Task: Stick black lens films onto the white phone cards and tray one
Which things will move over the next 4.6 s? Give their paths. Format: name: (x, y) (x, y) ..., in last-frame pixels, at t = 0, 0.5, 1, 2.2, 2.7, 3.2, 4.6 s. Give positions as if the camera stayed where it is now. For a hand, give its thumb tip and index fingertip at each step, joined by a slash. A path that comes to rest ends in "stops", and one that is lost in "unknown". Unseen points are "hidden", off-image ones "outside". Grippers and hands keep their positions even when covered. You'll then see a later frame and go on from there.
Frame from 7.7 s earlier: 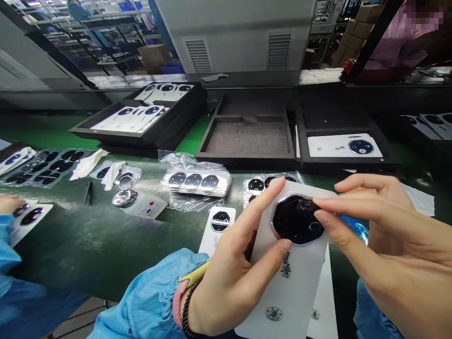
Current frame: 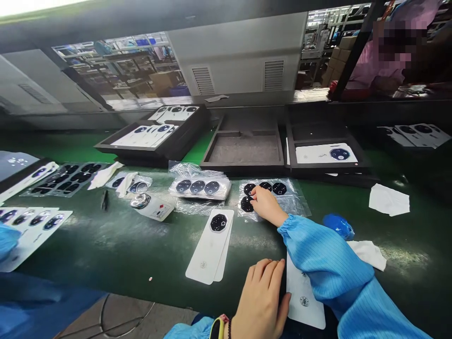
white phone back card: (302, 285) (304, 276) (274, 301) (280, 250) (282, 228) (277, 220) (274, 227)
black round lens film: (247, 203) (276, 194) (288, 192) (329, 204) (305, 191) (286, 180) (275, 185)
left hand: (282, 288)/(286, 261) (316, 334)/(315, 301) (273, 334)/(262, 292) (273, 233)/(265, 188) (291, 203)/(280, 208) (280, 198)/(276, 192) (278, 217)/(278, 176)
right hand: (244, 200)/(247, 194) (275, 188)/(274, 189) (284, 187)/(287, 186) (309, 184)/(312, 185) (292, 183)/(293, 181) (297, 177)/(298, 180) (293, 189)/(293, 184)

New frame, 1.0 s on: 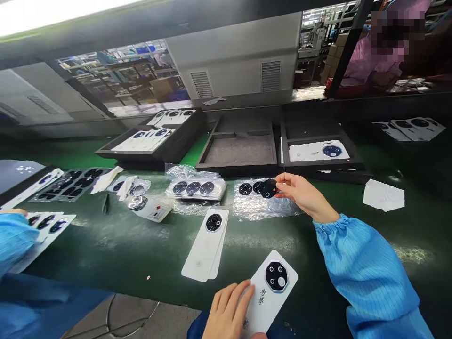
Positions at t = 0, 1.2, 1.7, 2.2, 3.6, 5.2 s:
white phone back card: (265, 297) (262, 244) (261, 223) (258, 216) (252, 222) (249, 220)
black round lens film: (268, 188) (289, 195) (267, 185) (257, 177) (245, 180) (247, 185)
left hand: (264, 329)/(254, 289) (256, 229)/(253, 186) (272, 199)/(263, 205) (264, 194)/(261, 189) (260, 213)/(260, 173) (258, 214)/(254, 172)
right hand: (272, 185)/(275, 184) (287, 180)/(292, 181) (273, 179)/(274, 178) (279, 173)/(280, 176) (272, 185)/(272, 180) (274, 189)/(276, 182)

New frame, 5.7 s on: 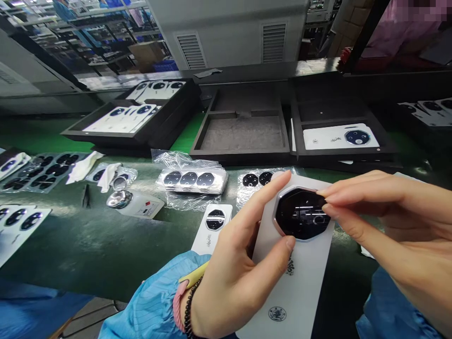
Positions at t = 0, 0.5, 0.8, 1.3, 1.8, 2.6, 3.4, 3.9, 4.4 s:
white phone back card: (293, 262) (294, 260) (294, 258) (297, 258) (293, 255) (292, 260) (312, 248) (319, 251) (309, 254)
black round lens film: (303, 213) (302, 213) (301, 215) (303, 218) (301, 218) (301, 222) (327, 228) (331, 247) (314, 255)
left hand: (289, 235)/(292, 172) (289, 234)/(293, 173) (288, 234)/(293, 173) (280, 233)/(294, 179) (279, 236)/(296, 180) (273, 233)/(301, 185) (284, 230)/(268, 141) (293, 256)/(343, 226) (288, 262)/(336, 235)
right hand: (328, 203)/(324, 205) (331, 206)/(321, 205) (332, 215)/(313, 211) (349, 243)/(314, 221) (340, 259)/(307, 224) (335, 262)/(302, 230) unknown

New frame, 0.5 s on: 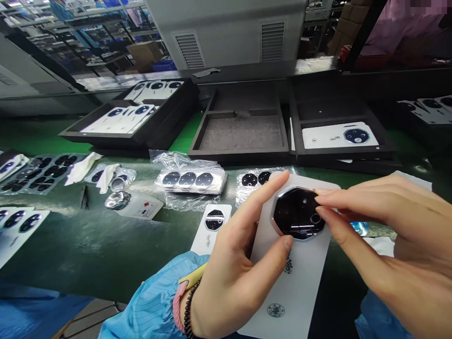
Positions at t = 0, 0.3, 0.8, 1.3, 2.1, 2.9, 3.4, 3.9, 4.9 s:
white phone back card: (291, 261) (290, 259) (293, 259) (289, 256) (288, 261) (307, 250) (315, 252) (305, 255) (288, 282)
black round lens film: (299, 213) (298, 215) (300, 218) (298, 218) (298, 222) (322, 228) (328, 248) (310, 255) (297, 232)
left hand: (286, 234)/(289, 172) (285, 234)/(290, 173) (277, 234)/(290, 178) (276, 237)/(292, 180) (269, 234)/(297, 185) (281, 231)/(262, 140) (289, 257)/(339, 226) (285, 263)/(332, 236) (271, 211)/(281, 197)
right hand: (328, 205)/(318, 205) (329, 215)/(311, 211) (346, 243)/(312, 221) (337, 259)/(304, 224) (332, 263)/(299, 231) unknown

